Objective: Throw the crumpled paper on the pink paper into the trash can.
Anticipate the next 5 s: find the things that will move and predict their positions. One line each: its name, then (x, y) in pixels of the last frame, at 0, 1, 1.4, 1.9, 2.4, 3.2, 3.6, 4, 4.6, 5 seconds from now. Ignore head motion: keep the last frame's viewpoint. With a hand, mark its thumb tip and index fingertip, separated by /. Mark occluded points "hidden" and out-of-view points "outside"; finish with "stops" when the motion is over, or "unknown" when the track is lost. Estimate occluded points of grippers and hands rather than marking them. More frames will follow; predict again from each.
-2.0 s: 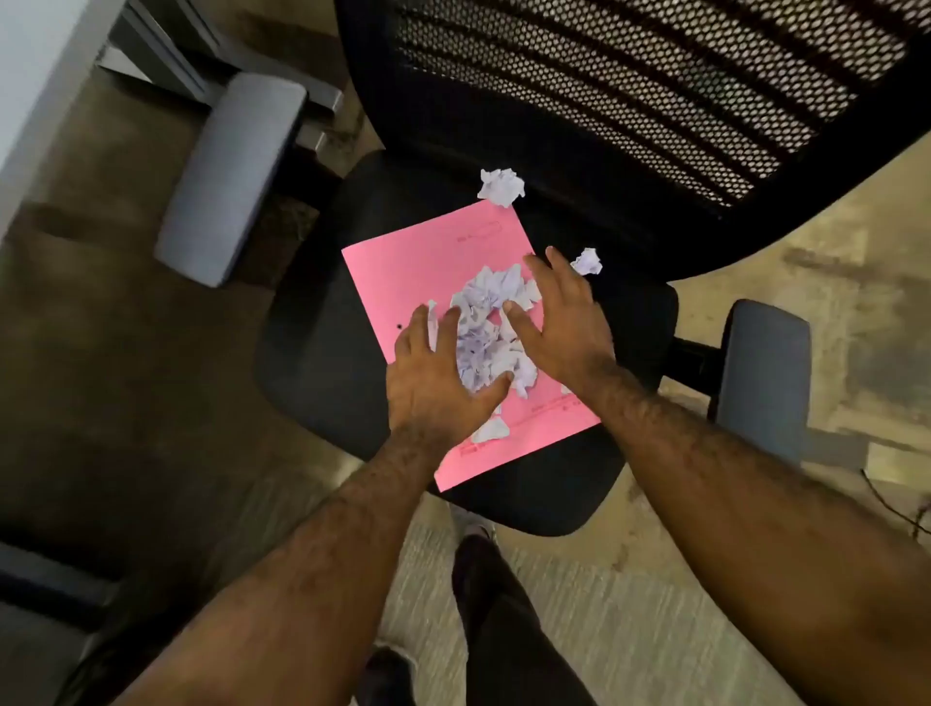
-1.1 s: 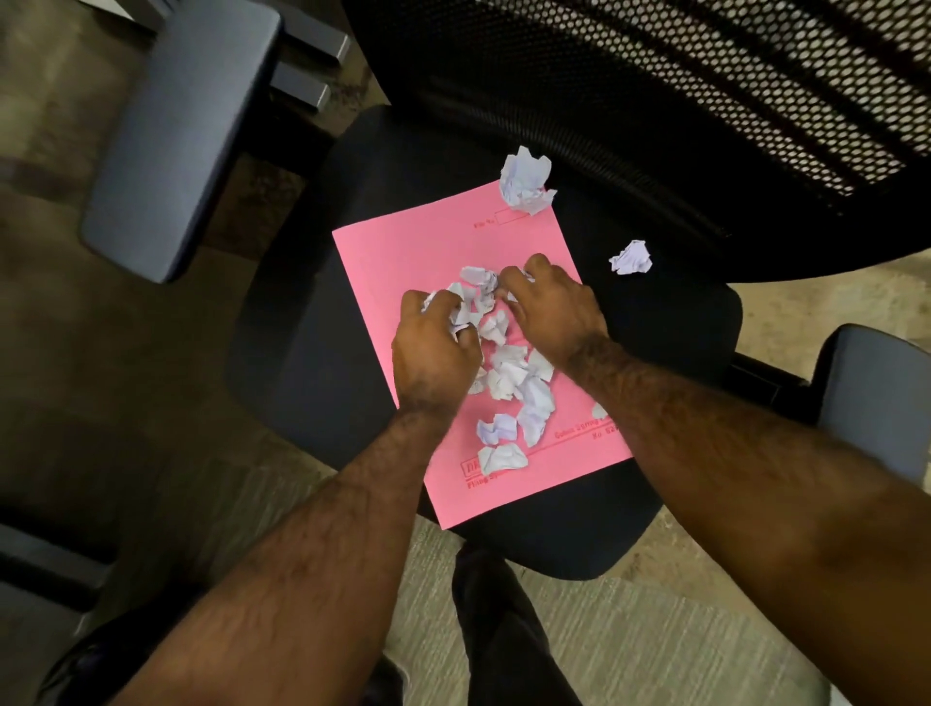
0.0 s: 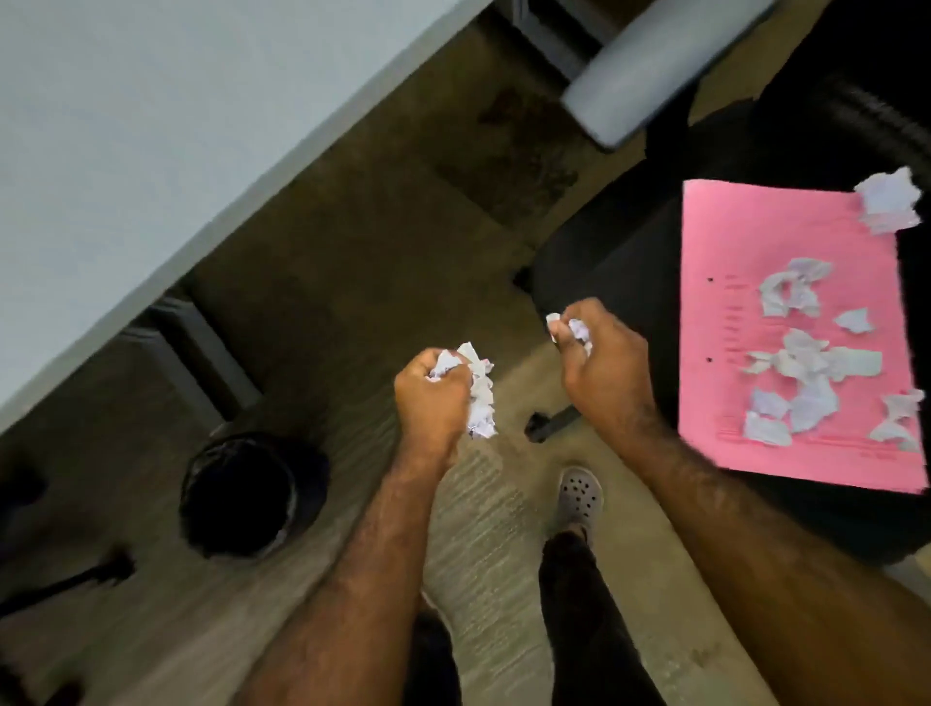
handful of crumpled white paper scraps: (465, 384) (219, 517) hidden hidden hidden hidden hidden hidden hidden hidden
handful of crumpled white paper scraps: (575, 333) (224, 504) hidden hidden hidden hidden hidden hidden hidden hidden
handful of crumpled white paper scraps: (793, 288) (793, 288) (793, 288) (793, 288) (793, 288) (793, 288) (793, 286) (760, 309) (779, 376) (756, 343)
handful of crumpled white paper scraps: (815, 370) (815, 370) (815, 370) (815, 370) (815, 370) (815, 370) (812, 354) (810, 331) (817, 325) (810, 339)
left hand: (459, 381)/(469, 371) (220, 520)/(200, 508) (206, 540)/(191, 525) (217, 542)/(233, 549) (466, 459)/(470, 423) (823, 343)/(832, 270) (789, 319)/(790, 302) (780, 331)/(755, 318) (796, 418)/(782, 382) (765, 392)/(774, 369)
right hand: (557, 323)/(563, 332) (200, 513)/(211, 495) (184, 535)/(201, 507) (209, 526)/(241, 493) (489, 437)/(523, 389) (830, 416)/outside (765, 364)/(856, 317) (808, 336)/(809, 315) (818, 324)/(833, 301) (824, 309)/(829, 331)

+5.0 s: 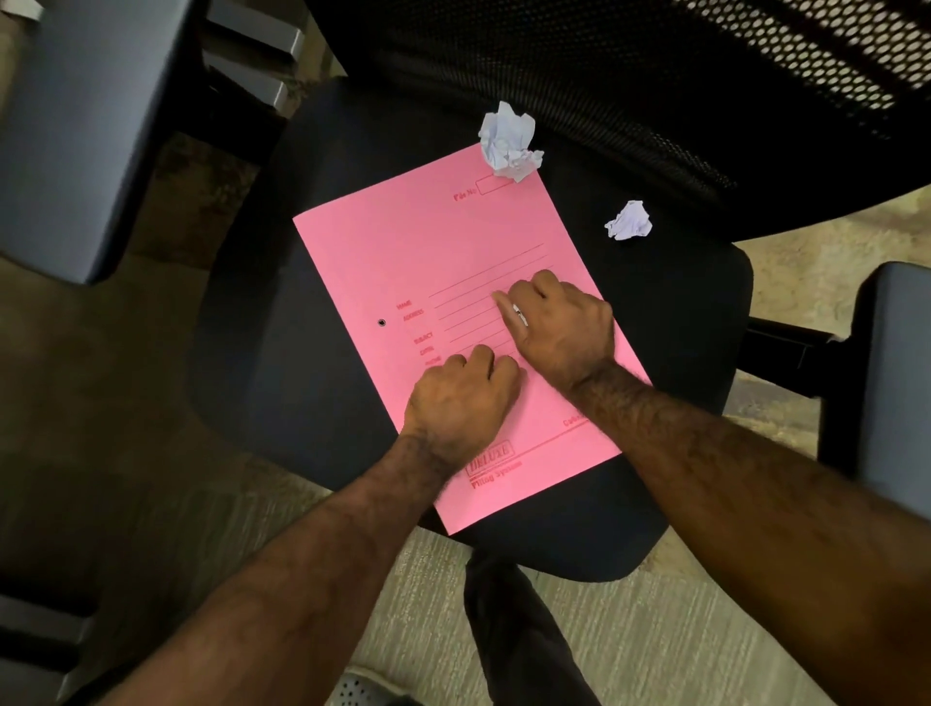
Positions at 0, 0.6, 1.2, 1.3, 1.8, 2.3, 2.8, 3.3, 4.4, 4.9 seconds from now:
handful of crumpled white paper scraps: (454, 370) (366, 350) outside outside outside hidden hidden hidden hidden hidden
handful of crumpled white paper scraps: (521, 314) (524, 308) outside outside outside hidden hidden hidden hidden hidden
left hand: (507, 393)/(497, 372) (370, 308)/(375, 360) outside outside outside outside outside outside (475, 280)/(438, 222) (554, 161)/(526, 113)
right hand: (503, 291)/(526, 304) (514, 256)/(516, 312) outside outside outside outside outside outside (570, 261)/(618, 215) (607, 226)/(613, 197)

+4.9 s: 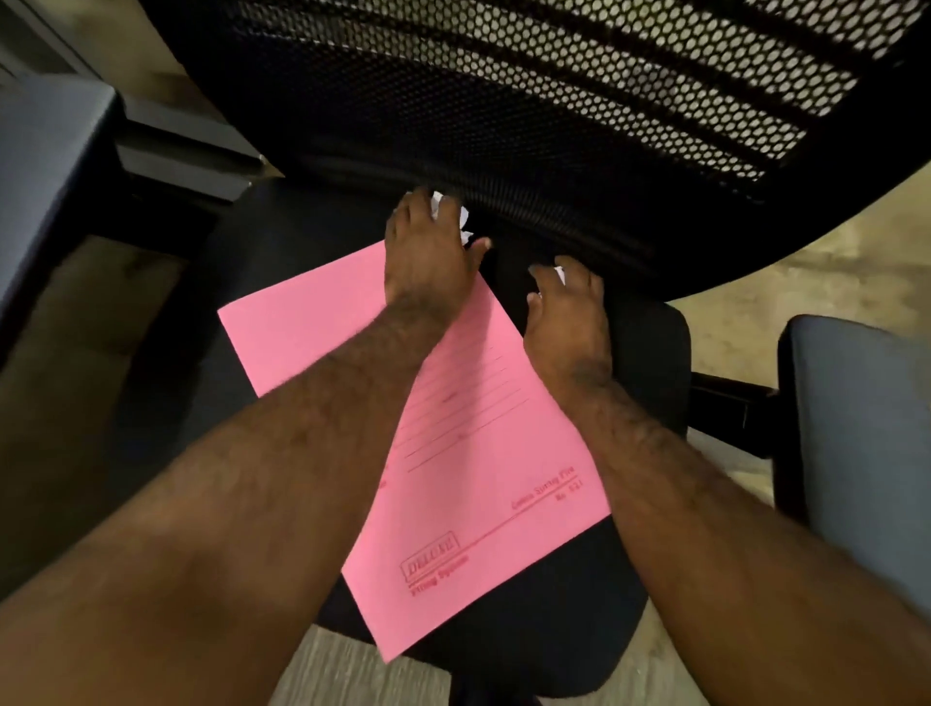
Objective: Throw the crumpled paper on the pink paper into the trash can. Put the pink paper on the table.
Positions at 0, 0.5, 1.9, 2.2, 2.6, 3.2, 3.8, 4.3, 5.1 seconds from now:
pink paper folder: (429, 429) (429, 429) (429, 429) (429, 429) (429, 429) (429, 429) (429, 429) (417, 413) (347, 469)
large crumpled paper ball: (448, 215) (359, 285) outside hidden hidden hidden hidden hidden hidden
small crumpled paper ball: (559, 275) (495, 274) hidden hidden hidden hidden hidden hidden hidden
left hand: (478, 238)/(447, 196) (360, 285)/(380, 285) outside outside outside outside outside (338, 542)/(300, 505) (151, 705)/(142, 609)
right hand: (537, 294)/(541, 267) (502, 286)/(488, 249) outside outside outside outside outside/(227, 603) (502, 481)/(574, 405) (496, 508)/(532, 446)

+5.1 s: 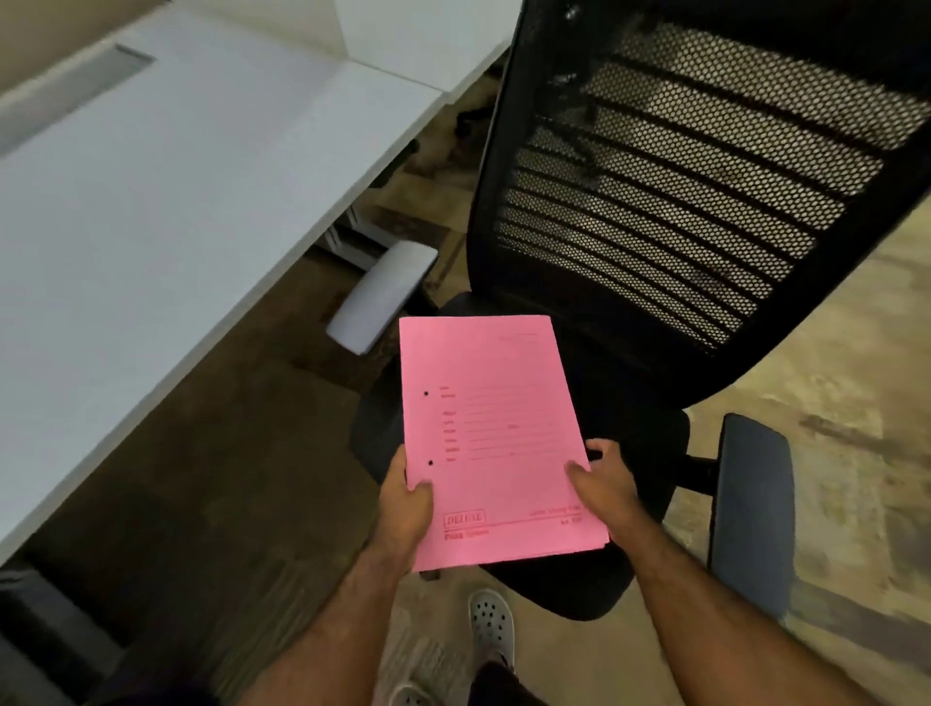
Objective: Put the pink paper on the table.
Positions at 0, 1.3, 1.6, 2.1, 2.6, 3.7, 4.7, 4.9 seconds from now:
pink paper folder: (492, 437) outside outside outside outside outside outside outside
left hand: (428, 480)/(430, 446) outside outside outside outside outside outside outside
right hand: (566, 464)/(587, 444) outside outside outside outside outside outside outside

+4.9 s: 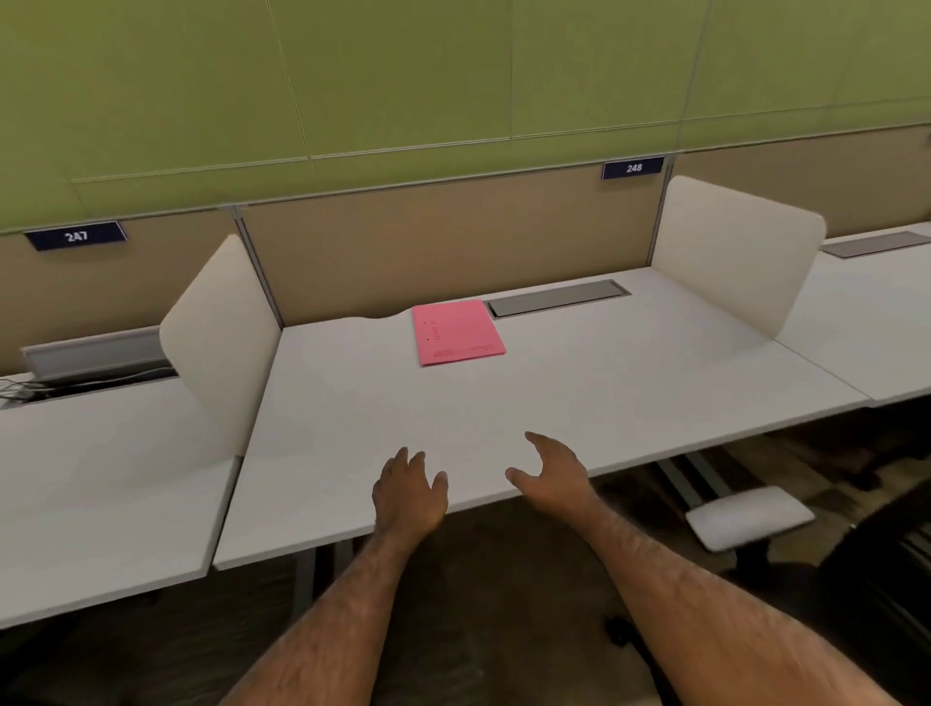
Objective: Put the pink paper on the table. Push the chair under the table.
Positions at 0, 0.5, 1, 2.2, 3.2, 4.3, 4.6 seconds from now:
black mesh office chair: (844, 611) (844, 611) (844, 611) (844, 611) (844, 611) outside outside
left hand: (439, 469)/(417, 450) (517, 523)/(478, 486) outside/(673, 676) outside outside outside outside
right hand: (508, 467)/(529, 432) (610, 536)/(624, 479) outside/(903, 672) outside outside outside outside

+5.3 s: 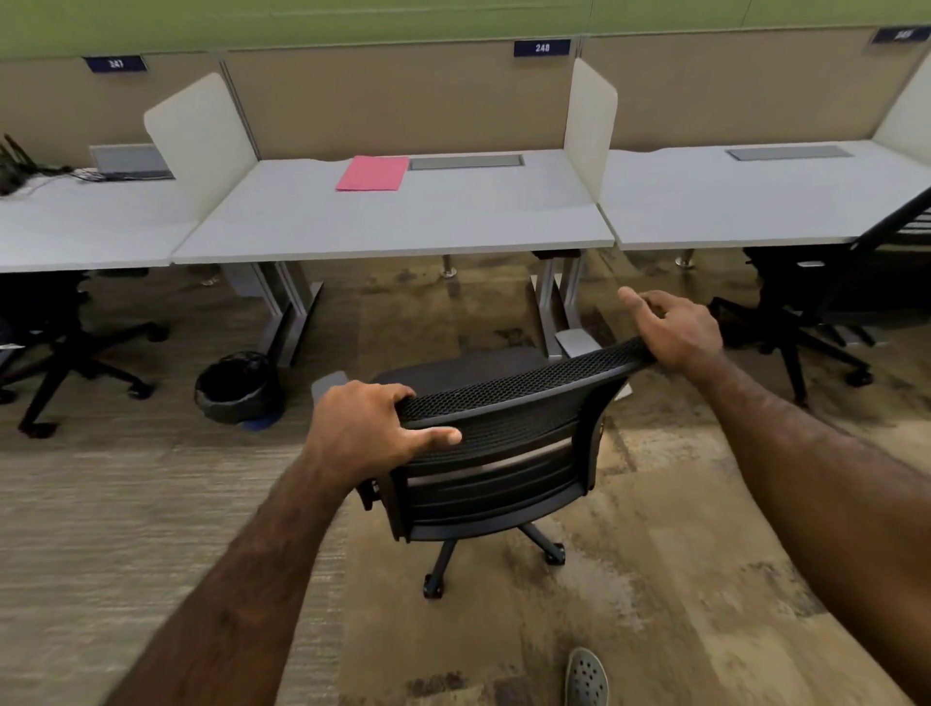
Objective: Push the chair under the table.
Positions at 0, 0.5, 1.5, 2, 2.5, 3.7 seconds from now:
black mesh office chair: (487, 444) (467, 443) (395, 356) (390, 325) (391, 296) (399, 283)
left hand: (461, 430)/(416, 401) (373, 363)/(351, 347) (293, 231)/(282, 241) (287, 194)/(282, 206) (295, 165)/(294, 182) (325, 156)/(313, 179)
right hand: (625, 290)/(630, 300) (561, 290)/(573, 299) (416, 219)/(453, 255) (396, 181)/(425, 223) (401, 155)/(426, 181) (403, 141)/(424, 159)

